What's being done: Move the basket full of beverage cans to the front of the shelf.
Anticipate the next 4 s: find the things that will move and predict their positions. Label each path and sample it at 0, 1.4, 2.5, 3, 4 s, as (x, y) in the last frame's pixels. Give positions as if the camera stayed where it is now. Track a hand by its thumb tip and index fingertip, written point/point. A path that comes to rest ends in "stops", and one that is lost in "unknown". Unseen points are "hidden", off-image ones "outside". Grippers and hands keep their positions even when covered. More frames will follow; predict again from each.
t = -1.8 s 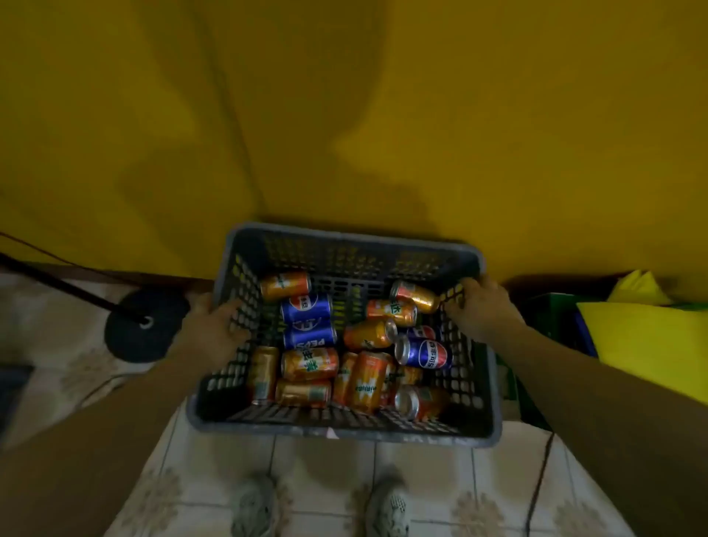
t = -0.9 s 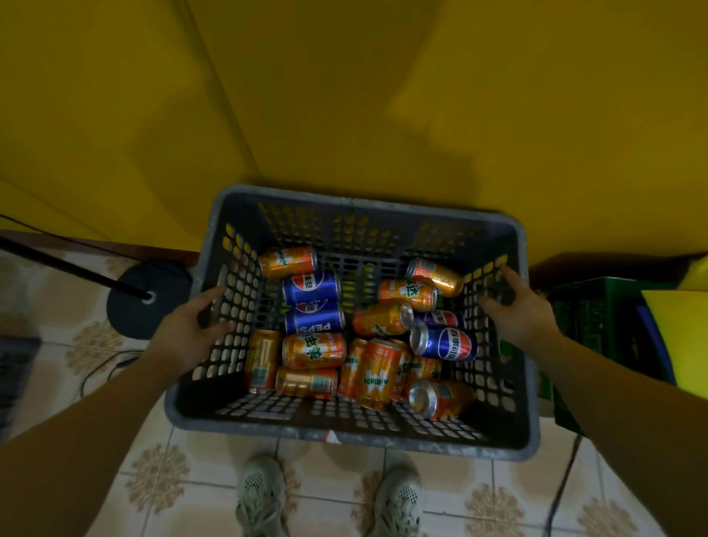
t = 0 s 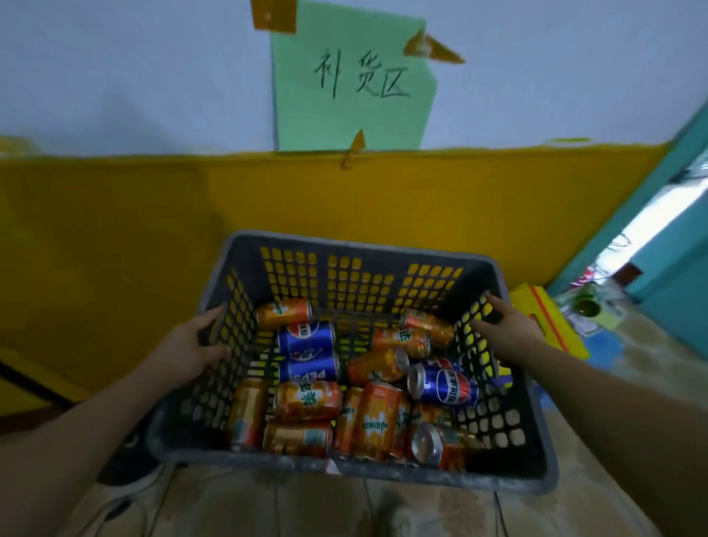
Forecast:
dark gray plastic basket: (356, 361) outside outside hidden hidden
orange Mirinda can: (308, 400) outside outside outside outside
orange Mirinda can: (376, 421) outside outside outside outside
blue Pepsi can: (442, 385) outside outside hidden hidden
orange Mirinda can: (378, 365) outside outside outside outside
left hand: (230, 347)/(224, 301) outside outside outside outside
right hand: (470, 319)/(489, 292) outside unknown

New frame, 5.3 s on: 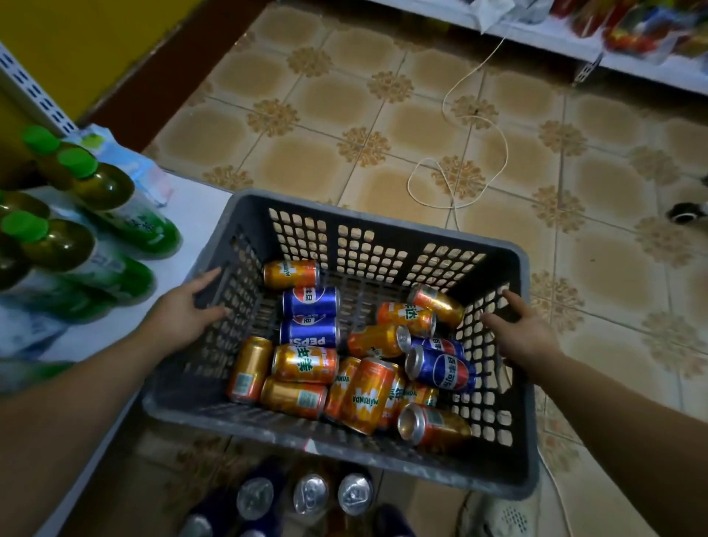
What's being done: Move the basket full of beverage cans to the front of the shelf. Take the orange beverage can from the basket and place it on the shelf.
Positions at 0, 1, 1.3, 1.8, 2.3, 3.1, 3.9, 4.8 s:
dark gray plastic basket: (354, 338) (345, 350) stops
orange Mirinda can: (305, 363) (294, 363) (301, 334) outside hidden hidden hidden hidden
left hand: (228, 310)/(218, 266) (262, 395)/(258, 353) (273, 376)/(260, 332) unknown
right hand: (485, 311)/(506, 286) (291, 383)/(288, 336) (286, 351)/(303, 310) unknown

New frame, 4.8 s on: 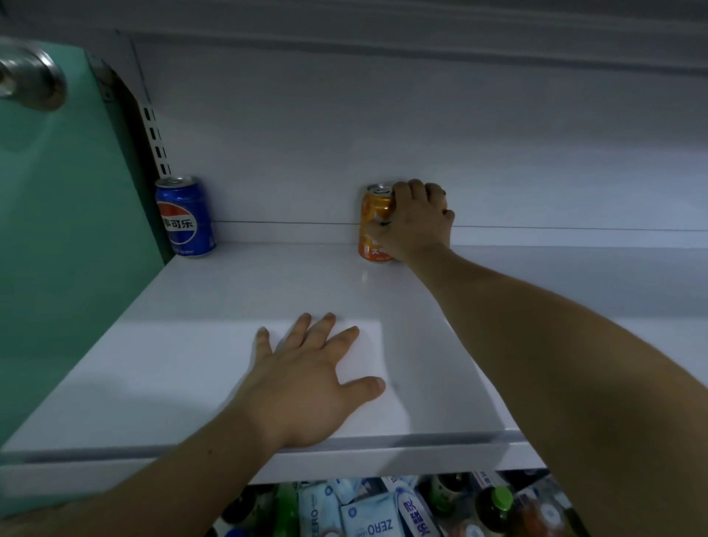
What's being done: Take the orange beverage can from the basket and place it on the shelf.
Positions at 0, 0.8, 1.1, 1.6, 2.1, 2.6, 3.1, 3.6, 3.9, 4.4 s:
orange Mirinda can: (414, 224) (441, 219) stops
orange Mirinda can: outside outside outside outside outside outside outside outside outside (549, 343)
left hand: (377, 374)/(354, 317) (380, 372)/(351, 318) outside/(611, 410) unknown
right hand: (371, 220)/(399, 186) (449, 246)/(479, 197) outside unknown

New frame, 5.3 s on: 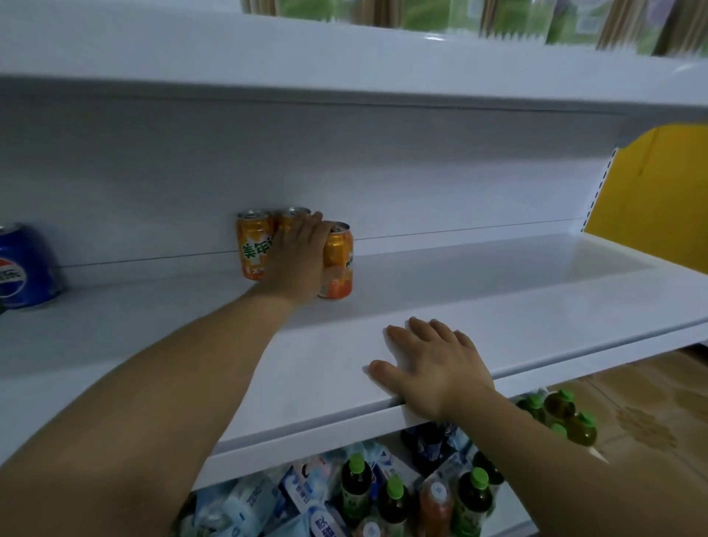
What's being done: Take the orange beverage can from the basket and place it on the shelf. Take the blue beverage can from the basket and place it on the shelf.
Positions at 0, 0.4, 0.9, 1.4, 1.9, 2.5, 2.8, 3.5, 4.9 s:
orange Mirinda can: (333, 261) (333, 246) (335, 238) (329, 238) stops
blue Pepsi can: outside outside outside outside outside outside outside outside (193, 383)
left hand: (343, 265)/(328, 218) (341, 249)/(325, 206) (341, 245)/(322, 208) (365, 314)/(346, 280) outside/(688, 535) outside outside outside (58, 430)/(55, 384)
right hand: (370, 359)/(385, 331) (372, 358)/(385, 324) (371, 359)/(386, 326) (383, 358)/(398, 337) outside outside outside outside (173, 374)/(216, 310)

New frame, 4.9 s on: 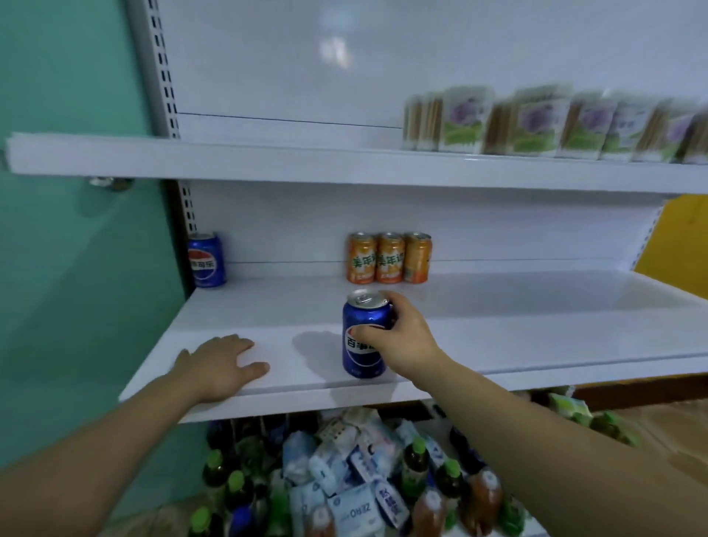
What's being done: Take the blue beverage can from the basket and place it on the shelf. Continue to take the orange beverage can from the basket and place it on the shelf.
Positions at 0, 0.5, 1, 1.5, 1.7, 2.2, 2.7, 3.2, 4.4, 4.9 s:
blue Pepsi can: (366, 334) (257, 290) (238, 265) (238, 259) stops
left hand: (268, 360)/(251, 336) (239, 356)/(222, 328) (236, 357)/(219, 327) (236, 358)/(219, 329) (236, 354)/(218, 329) (453, 399)/(430, 362) outside outside outside outside
right hand: (353, 329)/(371, 296) (248, 287)/(258, 262) (229, 268)/(245, 240) (226, 268)/(252, 247) (262, 281)/(287, 260) (534, 355)/(559, 324) outside outside outside outside

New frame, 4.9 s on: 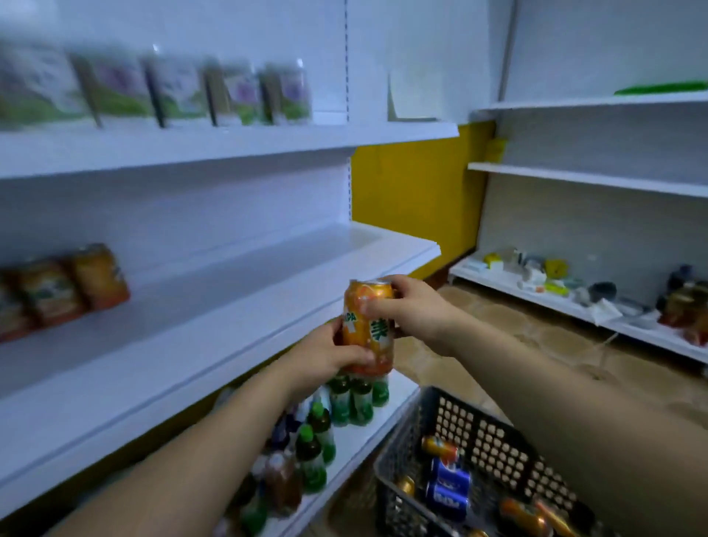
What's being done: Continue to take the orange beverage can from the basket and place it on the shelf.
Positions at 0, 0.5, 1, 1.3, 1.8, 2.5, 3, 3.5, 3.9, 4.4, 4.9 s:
orange Mirinda can: (368, 328) (149, 342) (114, 300) (121, 281) (124, 266) (114, 265) (86, 274) hidden hidden hidden hidden
left hand: (380, 365)/(373, 332) (129, 395)/(114, 372) (99, 388)/(72, 365) (99, 389)/(73, 363) (97, 392)/(71, 365) (98, 391)/(74, 366) (180, 383)/(163, 361) (477, 506)/(467, 466) outside/(497, 520) (463, 533)/(456, 517) outside/(449, 518)
right hand: (355, 312)/(367, 289) (138, 330)/(175, 293) (116, 294)/(134, 266) (120, 278)/(137, 254) (122, 264)/(144, 240) (126, 282)/(128, 233) (264, 318)/(283, 284) (521, 439)/(537, 406) (529, 495)/(537, 480) (478, 521)/(485, 523) (459, 527)/(467, 508)

